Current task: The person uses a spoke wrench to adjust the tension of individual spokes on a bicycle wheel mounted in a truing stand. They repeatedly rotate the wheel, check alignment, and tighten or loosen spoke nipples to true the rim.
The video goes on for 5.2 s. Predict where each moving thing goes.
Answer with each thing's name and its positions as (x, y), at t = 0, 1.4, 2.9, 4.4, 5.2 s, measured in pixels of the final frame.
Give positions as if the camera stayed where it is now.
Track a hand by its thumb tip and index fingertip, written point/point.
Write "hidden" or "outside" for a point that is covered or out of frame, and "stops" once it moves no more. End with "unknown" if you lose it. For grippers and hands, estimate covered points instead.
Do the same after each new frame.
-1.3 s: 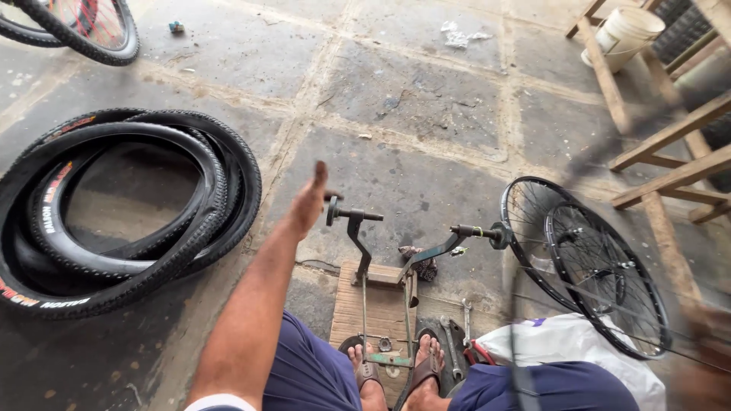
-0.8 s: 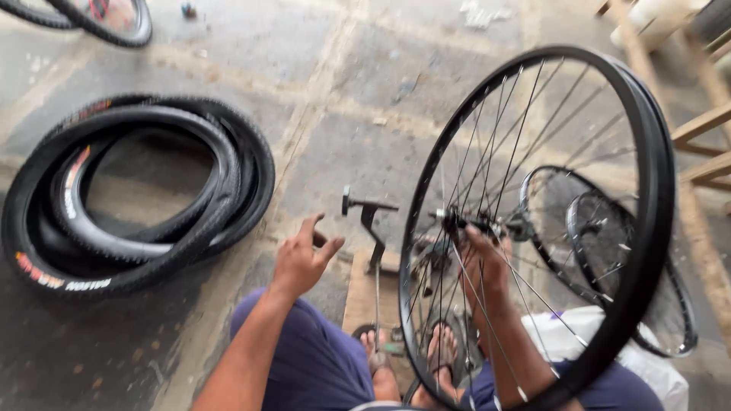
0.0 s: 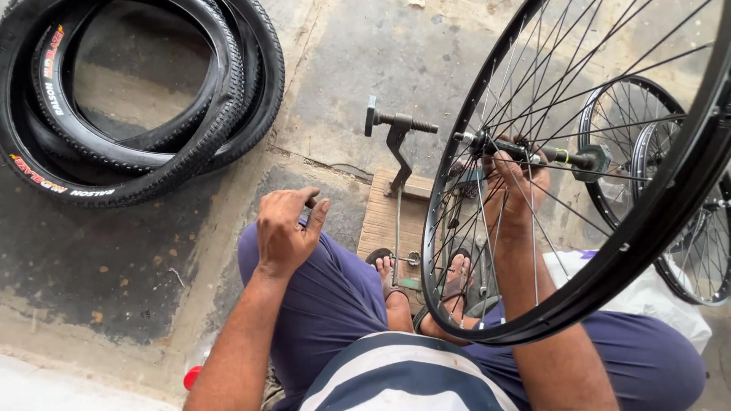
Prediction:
black spoked bicycle wheel: (560, 143) (509, 142) (480, 147) stops
left hand: (328, 201)/(316, 191) (477, 132)/(468, 69) (477, 123)/(455, 115) stops
right hand: (500, 156)/(519, 141) (480, 134)/(481, 128) (579, 161)/(577, 138) (444, 265)/(438, 272) (441, 269)/(434, 262)

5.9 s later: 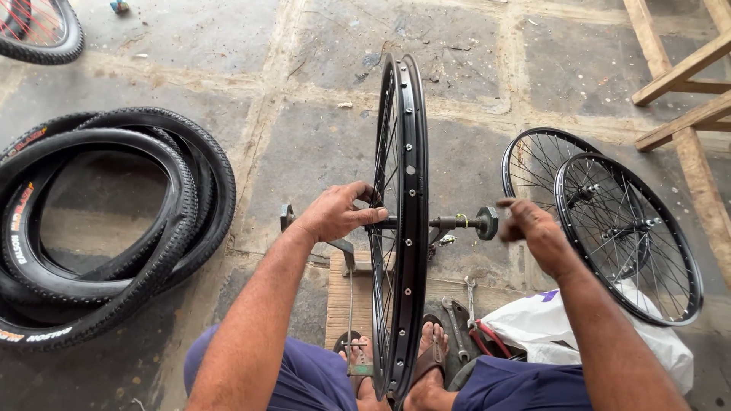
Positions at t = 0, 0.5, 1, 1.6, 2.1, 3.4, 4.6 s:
truing stand screw knob with green tie: (487, 223) (472, 224) (474, 212) (482, 215) (475, 213) hidden (477, 207)
left hand: (387, 212)/(374, 200) (350, 193)/(328, 180) (338, 195)/(314, 186) (331, 194)/(311, 183) (336, 190)/(315, 172) (337, 198)/(317, 189) (334, 195)/(316, 189)
right hand: (493, 228)/(496, 198) (452, 227)/(462, 201) (459, 202)/(468, 199) (450, 203)/(471, 194) (455, 206)/(469, 194) (462, 204)/(467, 205) (463, 206)/(473, 200)

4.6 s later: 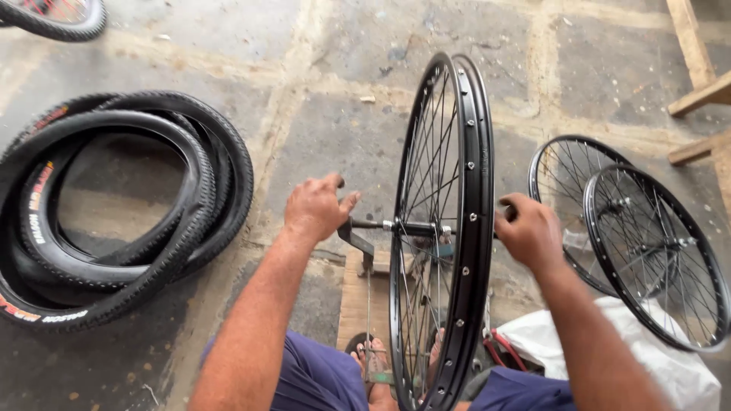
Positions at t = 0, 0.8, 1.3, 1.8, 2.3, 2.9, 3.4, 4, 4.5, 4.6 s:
black spoked bicycle wheel: (439, 232) (439, 232) (439, 232) (441, 238) (445, 223) (452, 229) (449, 234) (449, 232) (482, 218) (482, 220)
truing stand screw knob with green tie: (508, 216) (515, 231) (509, 224) (521, 240) stops
left hand: (358, 195)/(340, 187) (356, 196)/(338, 188) (361, 194)/(339, 186) (425, 222)/(436, 176) (348, 350)/(355, 345) outside/(400, 391) outside/(402, 404) outside/(404, 398) (416, 322)/(400, 289) (419, 324)/(403, 285)
right hand: (493, 213)/(502, 208) (489, 206)/(505, 204) (481, 211)/(498, 215) (452, 239)/(452, 229) (447, 237)/(449, 223) (428, 361)/(426, 344) (426, 358)/(428, 350) (424, 360)/(426, 352) (397, 359)/(404, 353) (389, 360)/(397, 352)

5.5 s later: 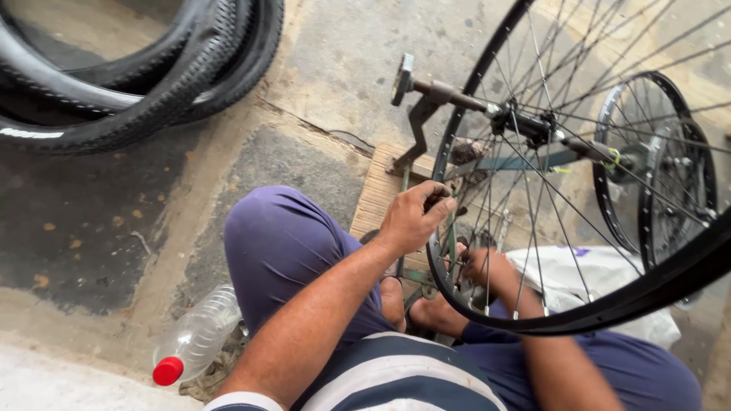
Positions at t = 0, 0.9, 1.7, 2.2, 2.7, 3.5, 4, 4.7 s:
round metal spoke wrench: hidden (480, 255) (476, 258) (460, 251) (456, 255) (458, 250) (458, 254) (436, 232)
left hand: (455, 203)/(446, 198) (449, 206)/(450, 204) (454, 209)/(449, 216) (457, 222)/(456, 218) (460, 225)/(458, 220) (459, 261)/(464, 244) (464, 264)/(447, 239) (439, 235)/(440, 221)
right hand: (453, 264)/(459, 259) (475, 250)/(468, 237) (477, 255)/(469, 242) (460, 250)/(461, 239) (463, 258)/(456, 242) (462, 267)/(470, 246) (448, 295)/(453, 285) (463, 308)/(467, 298)

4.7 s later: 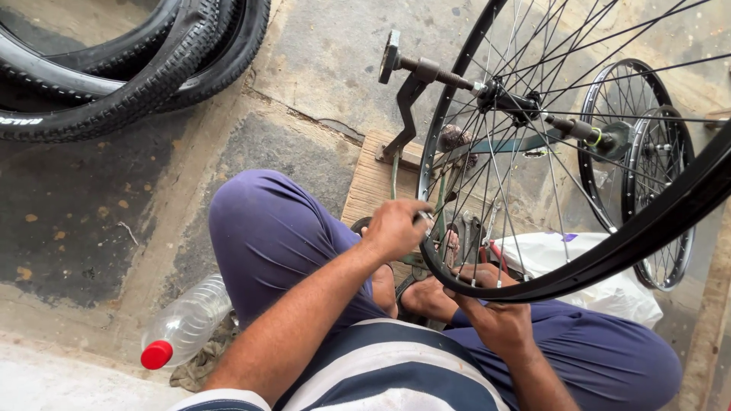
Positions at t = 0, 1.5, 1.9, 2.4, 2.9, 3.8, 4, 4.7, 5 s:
round metal spoke wrench: (425, 217) (446, 241) (445, 241) (426, 226) (440, 244) (476, 268) (456, 243) (451, 243) (448, 246)
left hand: (428, 220)/(429, 206) (454, 255)/(442, 240) (445, 247)/(440, 234) (426, 228)/(429, 214) (435, 246)/(445, 230) (467, 269)/(485, 255) (459, 267)/(453, 241) (463, 225)/(451, 191) (464, 226)/(452, 192)
right hand: (452, 289)/(455, 279) (471, 296)/(476, 281) (463, 293)/(467, 285) (483, 304)/(489, 283) (511, 305)/(525, 275) (520, 301)/(516, 283) (477, 259)/(471, 241) (456, 253)/(457, 233) (452, 251)/(446, 236)

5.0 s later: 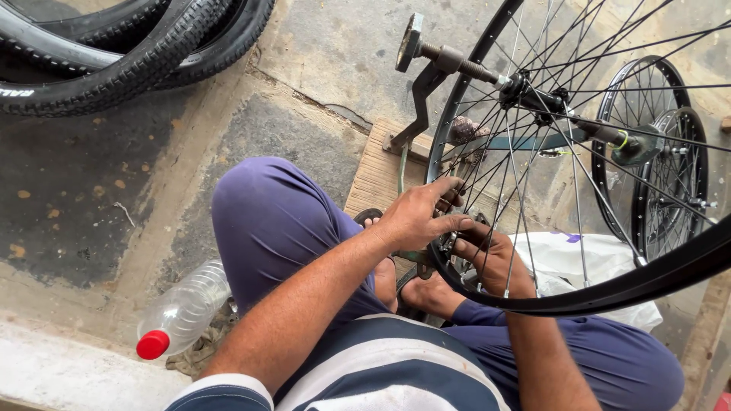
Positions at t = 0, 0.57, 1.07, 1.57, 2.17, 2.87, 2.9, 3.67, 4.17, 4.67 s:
round metal spoke wrench: (451, 241) (467, 239) (469, 252) (472, 266) (478, 272) (476, 270) (483, 271) (466, 218) (450, 243) (468, 218)
left hand: (470, 223)/(459, 186) (474, 226)/(461, 183) (483, 231)/(463, 188) (502, 233)/(474, 200) (504, 234)/(478, 198) (507, 230)/(479, 200) (512, 230)/(482, 201) (460, 209)/(454, 172) (459, 202)/(454, 164) (465, 211)/(457, 172)
right hand: (455, 247)/(450, 231) (446, 239)/(458, 232) (456, 244)/(458, 236) (486, 262)/(472, 239) (499, 275)/(471, 246) (500, 274)/(476, 243) (505, 277)/(479, 247) (467, 230)/(471, 217) (457, 251)/(455, 232) (451, 248)/(462, 228)

